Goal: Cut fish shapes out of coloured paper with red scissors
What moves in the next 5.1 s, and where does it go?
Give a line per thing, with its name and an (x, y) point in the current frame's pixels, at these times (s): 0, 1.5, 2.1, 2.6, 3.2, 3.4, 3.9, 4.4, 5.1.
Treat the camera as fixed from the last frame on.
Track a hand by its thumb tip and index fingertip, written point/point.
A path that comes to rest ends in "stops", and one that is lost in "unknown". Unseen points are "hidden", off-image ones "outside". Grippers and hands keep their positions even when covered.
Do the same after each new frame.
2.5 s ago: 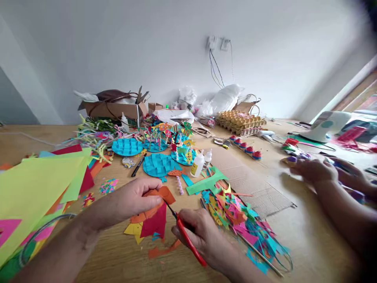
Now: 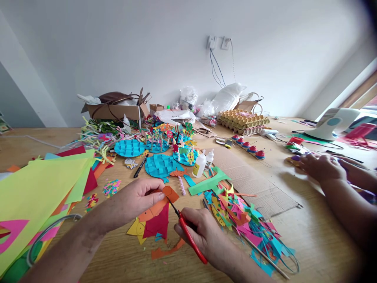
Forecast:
red-handled scissors: (186, 230) (191, 224) (196, 232) (199, 237) (201, 241) stops
orange paper fish: (156, 207) (171, 203) (179, 205) (181, 205) stops
left hand: (168, 194)/(168, 200) (178, 189)/(176, 190) (180, 190)/(177, 199) (181, 192)/(177, 200) (180, 191)/(176, 201) (181, 191)/(177, 200) (181, 192)/(177, 202) (182, 193)/(177, 203) (179, 191)/(178, 203)
right hand: (173, 227)/(190, 234) (184, 215)/(180, 235) (181, 214)/(173, 238) (180, 214)/(172, 237) (179, 216)/(172, 237) (178, 217)/(172, 235) (179, 216)/(173, 235) (182, 216)/(172, 236) (185, 216)/(170, 235)

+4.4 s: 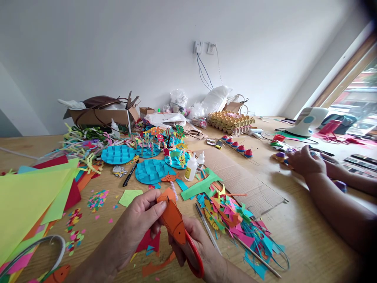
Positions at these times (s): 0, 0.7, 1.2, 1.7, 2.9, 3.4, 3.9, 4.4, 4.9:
red-handled scissors: (193, 252) (193, 252) (190, 249) (187, 246) (179, 241) (180, 241) (180, 240) (178, 242) (180, 239)
orange paper fish: (172, 217) (172, 217) (169, 221) (166, 227) (154, 238) (151, 240) (148, 242) (144, 244) (152, 237)
left hand: (171, 202)/(167, 213) (169, 199)/(168, 212) (165, 201)/(161, 215) (166, 204)/(160, 216) (160, 209)/(157, 220) unknown
right hand: (172, 226)/(164, 249) (175, 227)/(161, 247) (166, 227)/(165, 253) (164, 233)/(162, 252) (164, 238)/(173, 254) (161, 240)/(168, 251) (162, 241)/(174, 252) (163, 241)/(180, 252) (168, 236)/(173, 254)

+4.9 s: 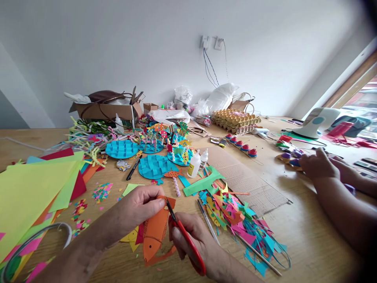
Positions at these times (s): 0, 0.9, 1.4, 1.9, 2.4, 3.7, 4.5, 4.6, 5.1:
orange paper fish: (156, 229) (153, 231) (146, 233) (137, 239) (146, 224) (147, 213) (152, 212) stops
left hand: (166, 200)/(160, 212) (166, 202)/(157, 213) (161, 207)/(150, 216) (157, 211)/(148, 221) (165, 200)/(159, 210) (161, 198)/(159, 205) (166, 199)/(157, 210) (166, 198)/(158, 210) (170, 200)/(161, 211)
right hand: (172, 229)/(176, 246) (167, 233)/(180, 248) (167, 235)/(181, 248) (164, 240)/(183, 248) (167, 229)/(182, 242) (166, 224)/(183, 239) (166, 227)/(180, 242) stops

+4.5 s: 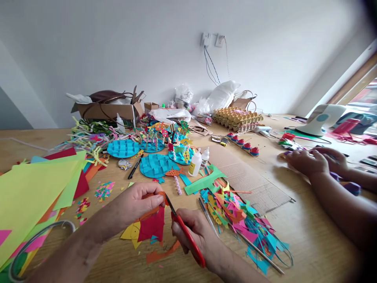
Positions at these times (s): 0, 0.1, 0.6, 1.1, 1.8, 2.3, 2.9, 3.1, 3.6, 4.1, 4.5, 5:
red-handled scissors: (183, 227) (183, 227) (184, 228) (184, 227) (183, 230) (181, 233) (179, 234) (179, 234) (179, 239) (189, 213) (183, 214) (182, 218)
orange paper fish: (153, 210) (153, 210) (155, 211) (156, 211) (153, 212) (150, 213) (152, 212) (151, 213) (156, 223) (150, 224) (154, 224) (90, 234)
left hand: (167, 197)/(158, 208) (167, 197)/(159, 208) (171, 198)/(162, 209) (169, 199)/(162, 210) (166, 202)/(157, 213) (161, 208)/(153, 216) (163, 210)/(155, 219) (161, 212)/(155, 223) (154, 221)/(149, 231) (155, 230)/(153, 241) (155, 229)/(169, 227) (101, 225)/(104, 232)
right hand: (167, 225)/(181, 239) (170, 223)/(179, 240) (169, 224)/(180, 239) (167, 226)/(182, 240) (168, 228)/(185, 245) (164, 234)/(186, 245) (166, 233)/(185, 241) (165, 234)/(185, 242) (166, 240)/(188, 245) (175, 216)/(188, 225) (179, 218)/(186, 220) (178, 220)/(185, 225)

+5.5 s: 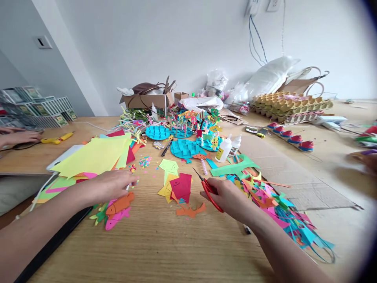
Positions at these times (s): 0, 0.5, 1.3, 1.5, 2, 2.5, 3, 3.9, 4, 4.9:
red-handled scissors: (208, 190) (197, 200) (197, 203) (200, 199) (235, 210) (260, 187) (212, 181) (222, 174) (225, 172) (232, 171)
jagged orange paper offcut: (190, 211) (190, 211) (192, 208) (195, 208) (211, 207) (232, 206) (260, 205) stops
red paper piece with fish outline: (181, 187) (181, 187) (181, 187) (181, 187) (181, 187) (181, 187) (181, 187) (196, 162) (204, 162) (207, 161)
left hand: (126, 191)/(134, 193) (173, 203)/(179, 206) (185, 210)/(188, 207) (185, 201)/(188, 206) (225, 169)/(222, 176) unknown
right hand: (203, 191)/(209, 197) (204, 207)/(199, 202) (201, 212)/(198, 209) (200, 210)/(201, 205) (217, 206)/(225, 213) (233, 184)/(238, 188) (204, 182)/(207, 184) (208, 174)/(212, 176) (210, 172)/(215, 173) (218, 169)/(221, 171)

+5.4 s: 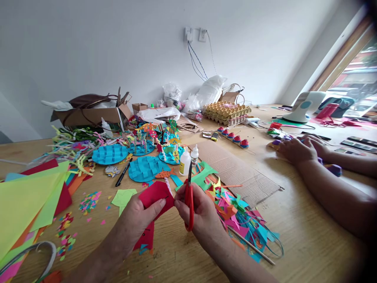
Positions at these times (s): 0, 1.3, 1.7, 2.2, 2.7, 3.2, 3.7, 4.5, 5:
red-handled scissors: (189, 198) (188, 197) (174, 225) stops
red paper piece with fish outline: (157, 199) (155, 202) (137, 192) (139, 194) (139, 193) stops
left hand: (166, 199)/(165, 204) (168, 204)/(168, 206) (153, 192)/(152, 197) (155, 194)/(158, 195) (156, 192)/(158, 197) (155, 191)/(157, 194) (154, 189)/(157, 189) (154, 190)/(159, 193) (153, 190)/(158, 194)
right hand: (174, 202)/(177, 200) (172, 201)/(177, 198) (160, 213)/(167, 234) (159, 214)/(166, 234) (159, 215)/(168, 235) (161, 215)/(165, 236) (160, 215)/(167, 237) (158, 217)/(170, 236) (159, 216)/(170, 234)

